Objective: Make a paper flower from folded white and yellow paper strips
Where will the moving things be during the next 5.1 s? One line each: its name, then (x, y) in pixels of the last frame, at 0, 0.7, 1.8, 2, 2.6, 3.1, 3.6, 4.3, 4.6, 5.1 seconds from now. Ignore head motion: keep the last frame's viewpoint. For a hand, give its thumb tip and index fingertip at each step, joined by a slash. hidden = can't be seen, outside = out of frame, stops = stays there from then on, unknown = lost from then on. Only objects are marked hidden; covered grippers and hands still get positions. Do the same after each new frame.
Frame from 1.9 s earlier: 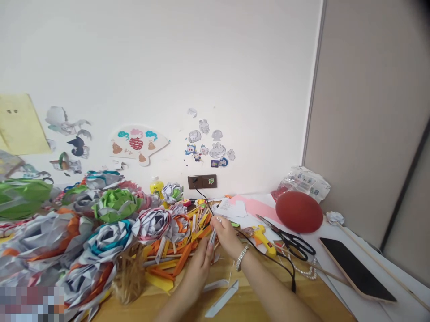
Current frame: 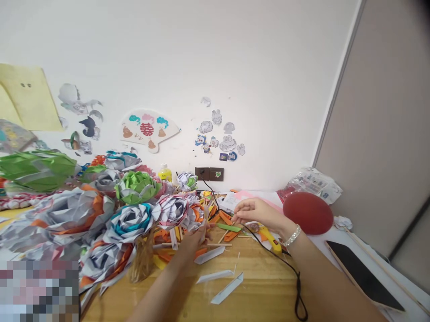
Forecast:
bundle of folded white and yellow paper strips: (206, 215) hidden (216, 208) (233, 197) (249, 194) (261, 195) (258, 218) (247, 211) (248, 220) (259, 237)
thin white thread: hidden hidden (221, 216) (235, 204) (256, 198) (268, 203) (260, 211) (252, 220) (251, 228) (267, 238)
right hand: (237, 213)/(237, 216) (214, 223)/(208, 226) (221, 219)/(220, 227) (233, 208)/(236, 215) (256, 203)/(262, 211) (270, 206)/(272, 213) (262, 227)/(262, 225) (257, 226)/(247, 222) (255, 232)/(247, 229) (260, 242)/(258, 239)

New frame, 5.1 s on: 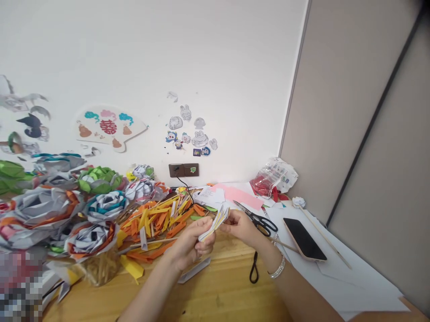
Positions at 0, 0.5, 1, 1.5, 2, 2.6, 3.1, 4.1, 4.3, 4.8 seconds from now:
bundle of folded white and yellow paper strips: (215, 224) (216, 227) (220, 218) (224, 218) (216, 223) (203, 227) (206, 242) (211, 238) (210, 241) (209, 236)
thin white thread: (222, 224) hidden hidden hidden hidden (209, 230) (220, 234) (243, 243) (247, 248) (243, 244)
left hand: (213, 222)/(208, 230) (216, 226)/(216, 234) (216, 224)/(212, 237) (214, 230)/(216, 235) (213, 228)/(210, 238) (204, 227)/(202, 235) (211, 235)/(210, 242) (214, 233)/(208, 246) stops
right hand: (217, 228)/(218, 226) (216, 231)/(212, 225) (216, 225)/(216, 225) (216, 224)/(212, 226) (214, 228)/(213, 232) (213, 240)/(210, 238) (214, 235)/(211, 234) (213, 235)/(208, 234) (213, 236)/(207, 238) (214, 234)/(209, 233)

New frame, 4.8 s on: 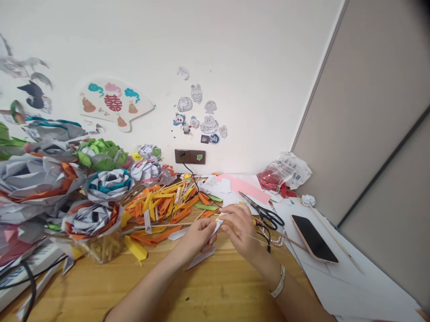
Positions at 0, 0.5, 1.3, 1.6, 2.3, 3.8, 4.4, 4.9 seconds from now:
bundle of folded white and yellow paper strips: (217, 225) (206, 208) (213, 217) (238, 260) (218, 212) (197, 206) (188, 200) (207, 219)
black scissors: (265, 213) (265, 213) (265, 213) (265, 213) (265, 213) (258, 207) (243, 208) (219, 218)
thin white thread: (254, 238) (215, 221) (221, 218) (232, 257) (214, 220) hidden hidden hidden
left hand: (222, 222)/(215, 235) (207, 208)/(201, 222) (214, 217)/(212, 229) (231, 255)/(219, 267) (215, 217)/(211, 228) (203, 205)/(203, 210) (189, 201)/(191, 200) (209, 217)/(208, 218)
right hand: (223, 224)/(217, 222) (224, 232)/(214, 231) (222, 221)/(223, 224) (230, 249)/(227, 243) (218, 223)/(225, 224) (267, 215)/(264, 210) (248, 226)/(248, 204) (223, 238)/(224, 213)

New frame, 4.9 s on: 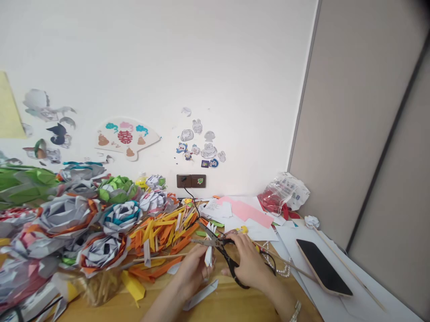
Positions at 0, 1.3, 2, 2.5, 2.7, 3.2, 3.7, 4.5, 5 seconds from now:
bundle of folded white and yellow paper strips: (210, 248) (205, 240) (219, 248) (227, 264) (223, 262) (219, 258) (219, 263) (220, 267) (222, 264)
black scissors: (221, 246) (238, 231) (265, 231) stops
left hand: (212, 245)/(210, 246) (210, 236)/(209, 245) (223, 251)/(223, 243) (232, 274)/(228, 243) (228, 273)/(223, 238) (225, 268)/(217, 241) (217, 282)/(219, 242) (218, 274)/(223, 257) (216, 265)/(219, 265)
right hand: (227, 270)/(227, 240) (242, 241)/(240, 230) (228, 248)/(229, 229) (236, 243)/(228, 234) (230, 251)/(223, 235) (223, 274)/(221, 250) (232, 278)/(223, 260) (232, 276)/(222, 264) (226, 270)/(224, 260)

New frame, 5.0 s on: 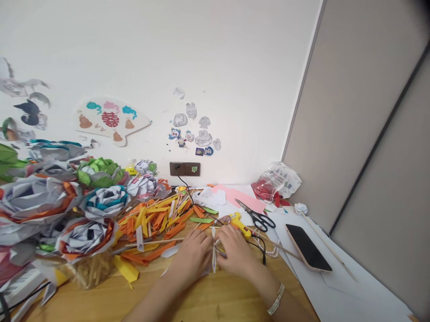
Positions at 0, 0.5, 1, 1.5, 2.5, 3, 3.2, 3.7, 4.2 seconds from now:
bundle of folded white and yellow paper strips: (214, 248) (215, 244) (216, 239) (216, 238) (213, 247) (217, 239) (216, 241) (213, 238) (208, 245)
left hand: (209, 248)/(211, 248) (206, 245)/(210, 252) (207, 241)/(209, 245) (206, 244)/(214, 234) (207, 250)/(209, 257) (210, 246)/(212, 240) (213, 250)/(211, 225) (213, 241)/(209, 245) (208, 236)/(208, 233)
right hand: (218, 252)/(216, 244) (218, 241)/(219, 247) (221, 241)/(220, 237) (223, 243)/(220, 230) (217, 248)/(218, 253) (221, 243)/(217, 238) unknown

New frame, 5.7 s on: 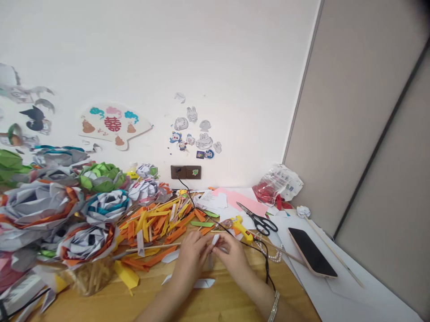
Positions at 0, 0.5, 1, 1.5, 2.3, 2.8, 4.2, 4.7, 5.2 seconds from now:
bundle of folded white and yellow paper strips: (213, 244) (218, 239) (216, 244) (214, 245) (213, 264) (214, 264) (211, 261) stops
left hand: (211, 244)/(216, 238) (211, 245)/(218, 237) (213, 247)/(215, 245) (214, 245)/(211, 247) (216, 254)/(207, 256) (212, 258)/(210, 257) (216, 246)/(207, 254) (211, 247)/(205, 253) (209, 247)/(207, 249)
right hand: (215, 250)/(212, 239) (220, 244)/(217, 239) (221, 246)/(215, 246) (217, 248)/(218, 247) (214, 260)/(218, 257) (216, 258)/(219, 256) (213, 258)/(211, 260) (212, 260)/(206, 259) (214, 258)/(209, 256)

